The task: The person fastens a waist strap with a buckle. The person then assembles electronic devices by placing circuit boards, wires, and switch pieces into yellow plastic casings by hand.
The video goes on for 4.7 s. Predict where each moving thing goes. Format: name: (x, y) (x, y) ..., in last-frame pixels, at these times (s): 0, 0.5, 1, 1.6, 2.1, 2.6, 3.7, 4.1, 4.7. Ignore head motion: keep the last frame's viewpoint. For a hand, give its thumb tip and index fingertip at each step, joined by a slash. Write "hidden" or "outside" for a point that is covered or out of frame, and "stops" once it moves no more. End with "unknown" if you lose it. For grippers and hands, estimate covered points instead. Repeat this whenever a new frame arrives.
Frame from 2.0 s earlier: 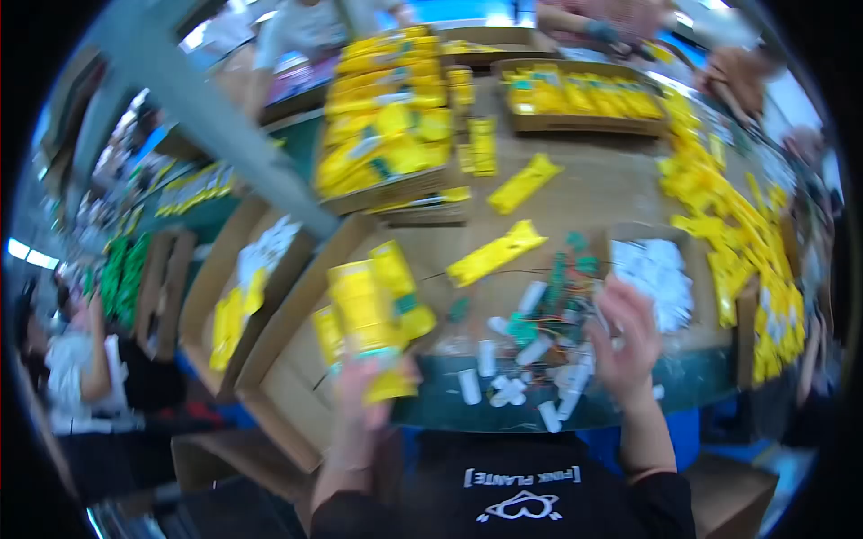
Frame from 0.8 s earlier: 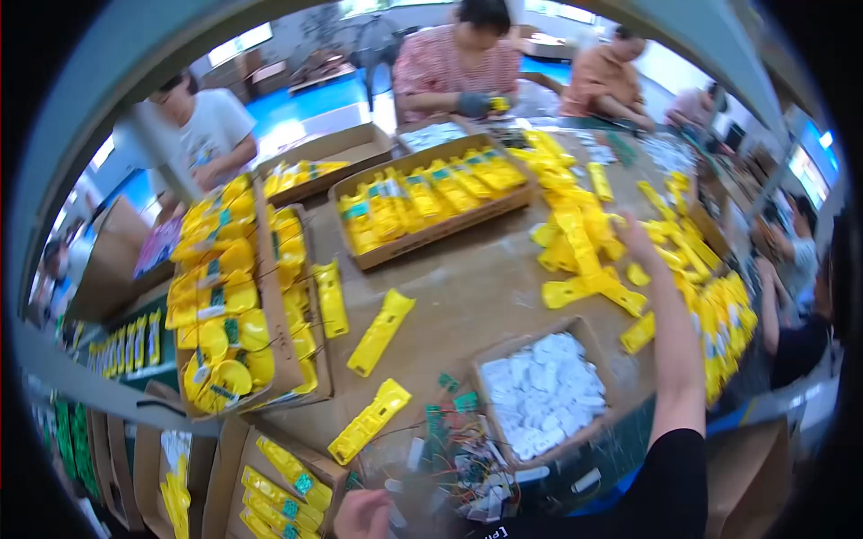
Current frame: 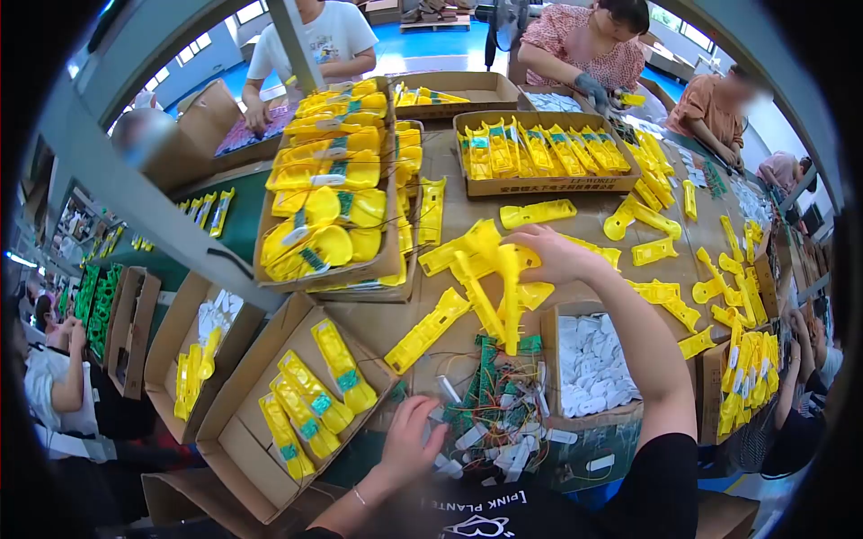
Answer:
yellow plastic casing: hidden hidden (440, 425) (435, 408) (421, 422) (430, 429) (358, 410) (342, 422) (399, 416)
white switch piece: hidden hidden hidden hidden (443, 446) (439, 454) (369, 436) (356, 448) (386, 436)
green circuit board with wires: (398, 390) (398, 390) (398, 390) (398, 390) (398, 390) (398, 390) (399, 392) (412, 431) (411, 445)
left hand: (441, 428)/(434, 403) (416, 424)/(412, 405) (432, 459)/(449, 431) (444, 454)/(409, 402) (440, 464)/(413, 408) (443, 473)/(420, 410) (383, 448)/(371, 403) (367, 461)/(360, 412) (377, 441)/(408, 413)
right hand: (530, 265)/(516, 236) (493, 320)/(491, 301) (519, 423)/(516, 410) (612, 352)/(621, 336) (444, 452)/(449, 445) (440, 456)/(447, 450) (420, 404)/(421, 393) (416, 439)/(418, 430) (415, 454)/(420, 445)

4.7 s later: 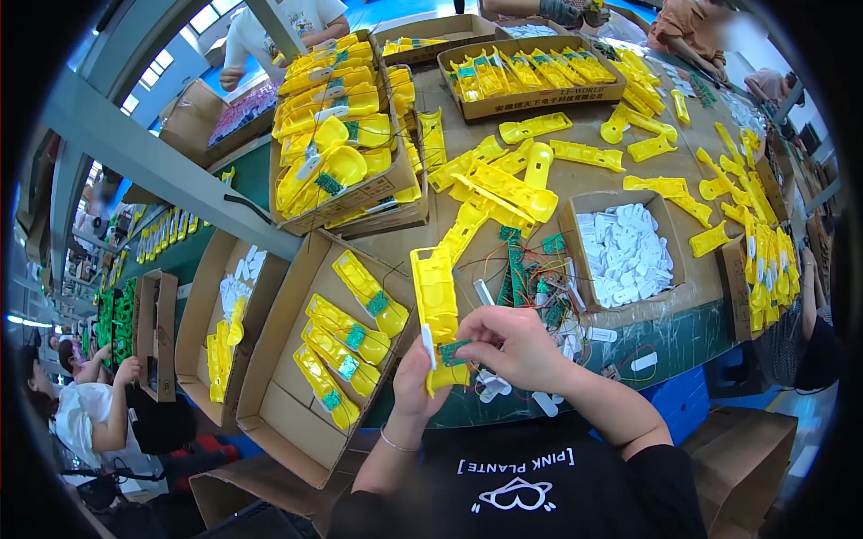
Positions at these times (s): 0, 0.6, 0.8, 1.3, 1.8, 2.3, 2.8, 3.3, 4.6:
yellow plastic casing: (438, 318) (437, 311) (443, 313) (445, 311) (451, 312) (453, 313) (463, 320) (463, 323) (482, 318)
white switch piece: (427, 344) (428, 334) (434, 336) (440, 336) (444, 338) (442, 346) (446, 357) (444, 360) (462, 359)
green circuit board with wires: (454, 352) (446, 347) (449, 349) (454, 349) (460, 348) (464, 355) (464, 365) (462, 371) (477, 367)
left hand: (420, 347)/(447, 316) (420, 342)/(450, 317) (423, 344)/(453, 319) (432, 346)/(453, 316) (436, 347)/(457, 320) (470, 356)/(464, 321) (475, 362)/(466, 329) (475, 370)/(469, 336) (490, 374)/(476, 326)
right hand: (462, 352)/(465, 340) (462, 359)/(460, 338) (472, 366)/(465, 342) (478, 363)/(470, 341) (479, 362)/(474, 343) (493, 361)/(493, 334) (488, 363)/(488, 344) (487, 366)/(479, 343) (491, 365)/(491, 330)

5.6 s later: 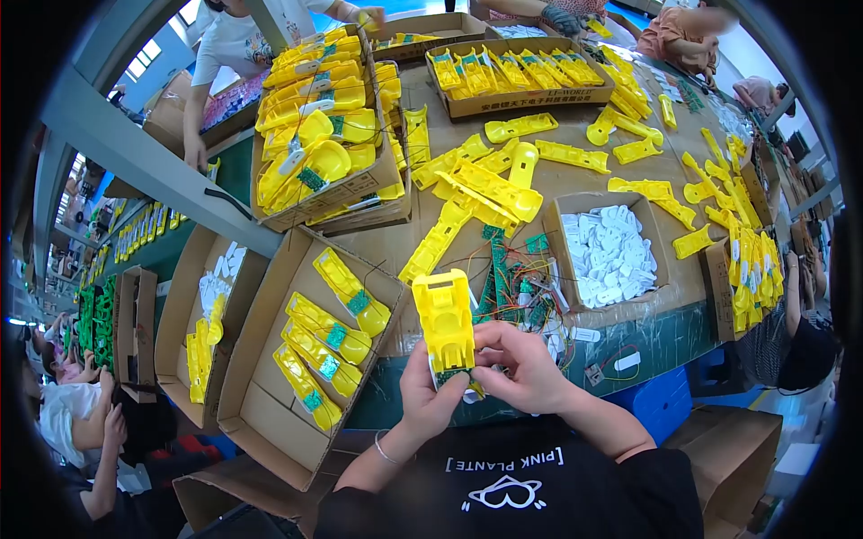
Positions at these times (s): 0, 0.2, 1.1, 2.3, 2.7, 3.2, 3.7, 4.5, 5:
yellow plastic casing: (446, 327) (453, 352) (432, 316) (439, 315) (428, 322) (439, 303) (460, 328) (424, 334) (329, 310)
white switch piece: (431, 367) (437, 384) hidden (422, 344) (409, 349) (433, 342) (439, 361) (403, 366) hidden
green circuit board with wires: (452, 376) (458, 389) (445, 345) (438, 354) (430, 364) (452, 343) (459, 371) (425, 376) (336, 323)
left hand: (466, 377)/(451, 335) (469, 384)/(455, 349) (434, 346)/(449, 311) (403, 347)/(446, 322) (385, 359)/(442, 333) (450, 359)/(430, 298) (472, 381)/(456, 321) (428, 377)/(410, 326) (410, 329)/(387, 290)
right hand: (478, 372)/(469, 347) (481, 384)/(474, 357) (478, 368)/(464, 334) (450, 375)/(450, 350) (483, 373)/(473, 321) (536, 292)/(530, 277) (508, 296)/(492, 277) (474, 272)/(467, 241) (523, 228)/(525, 209)

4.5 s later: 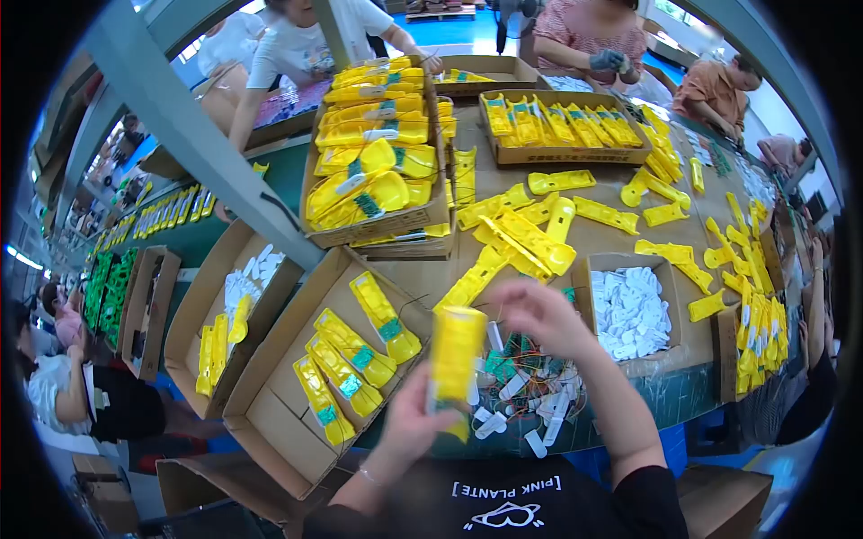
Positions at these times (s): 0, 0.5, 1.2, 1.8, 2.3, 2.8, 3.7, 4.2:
yellow plastic casing: (454, 368) (369, 334) stops
yellow plastic casing: (539, 241) (539, 252) (477, 332) (474, 346) (470, 358) (409, 370) (427, 343) (456, 342)
white switch piece: hidden hidden hidden (507, 363) (484, 386) (425, 403) (437, 379) (439, 367)
green circuit board with wires: (452, 407) (371, 346) stops
green circuit board with wires: hidden hidden hidden hidden hidden (495, 369) (489, 365) (473, 376)
left hand: (455, 409)/(443, 359) (448, 362)/(430, 323) (492, 379)/(466, 326) (498, 388)/(459, 330) (493, 405)/(460, 346) (439, 410)/(420, 370) (447, 393)/(448, 344) (434, 373)/(455, 343)
right hand: (511, 317)/(509, 288) (558, 282)/(562, 264) (640, 300)/(640, 292) (509, 369)/(504, 355) (483, 391)/(489, 385) (497, 354)/(499, 348) (501, 365)/(499, 351) (484, 379)/(486, 365)

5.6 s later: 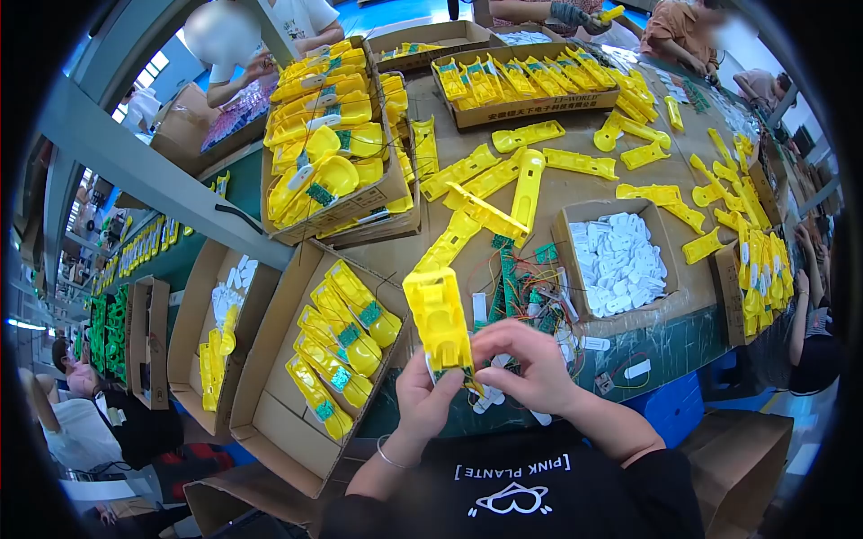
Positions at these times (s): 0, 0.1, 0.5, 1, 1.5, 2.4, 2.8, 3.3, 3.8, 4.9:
yellow plastic casing: (440, 327) (443, 333) (421, 323) (438, 307) (428, 323) (469, 338) (481, 344) (485, 372) (469, 383) (302, 414)
yellow plastic casing: (487, 210) (487, 210) (487, 210) (487, 210) (487, 210) (487, 210) (487, 210) (487, 210) (487, 210) (464, 360)
white switch piece: (429, 364) (431, 372) (411, 356) (430, 356) (442, 366) (461, 382) (469, 386) (465, 396) (451, 409) hidden
green circuit board with wires: (450, 373) (452, 381) (443, 357) (448, 351) (459, 359) (481, 362) (479, 385) (476, 414) (470, 416) (307, 429)
left hand: (457, 372)/(457, 342) (458, 377)/(455, 345) (446, 358)/(449, 323) (461, 362)/(441, 316) (474, 360)/(453, 329) (482, 383)/(458, 335) (486, 389)/(471, 337) (493, 419)/(486, 346) (471, 434)/(468, 364) (461, 383)/(463, 354)
right hand: (484, 370)/(486, 343) (478, 380)/(478, 357) (479, 390)/(464, 362) (531, 299)/(527, 291) (478, 376)/(483, 359) (506, 326)/(494, 293) (515, 320)/(502, 283) (509, 319)/(503, 298) (496, 347)/(491, 321) (616, 258)/(609, 253)

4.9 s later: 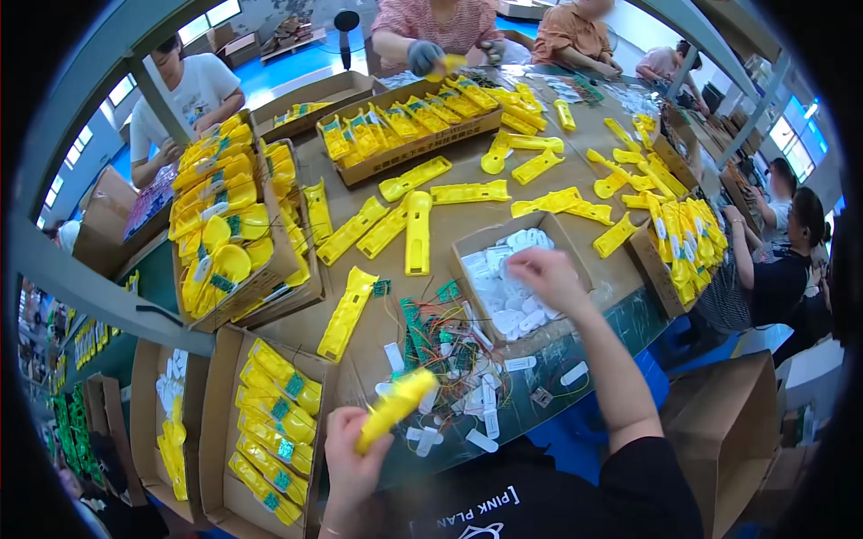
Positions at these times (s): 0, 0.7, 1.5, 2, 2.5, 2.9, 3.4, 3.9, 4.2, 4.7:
yellow plastic casing: (396, 408) (381, 377) (377, 394) (333, 394) (323, 390) (331, 368) (346, 365) (350, 366) (345, 363) (363, 346)
white switch piece: (510, 269) (404, 391) (383, 414) (346, 414) (327, 416) (332, 404) (327, 404) (330, 403) (332, 405) (347, 400)
green circuit board with wires: (382, 287) (382, 287) (382, 287) (376, 306) (383, 303) (363, 370) (347, 406) (341, 410) (340, 413) (358, 404)
left hand: (383, 435)/(377, 409) (390, 414)/(358, 370) (397, 425)/(360, 383) (355, 417)/(332, 394) (338, 417)/(320, 386) (342, 407)/(329, 367) (322, 408)/(330, 371) (320, 407)/(341, 377) (325, 414)/(345, 381) (363, 404)/(352, 375)
right hand: (513, 280)/(505, 277) (417, 379)/(415, 369) (389, 415)/(386, 407) (375, 300)/(381, 288) (388, 306)/(397, 285) (374, 366)/(371, 354) (360, 404)/(358, 392) (358, 419)/(351, 401) (364, 421)/(350, 400) (380, 415)/(367, 401)

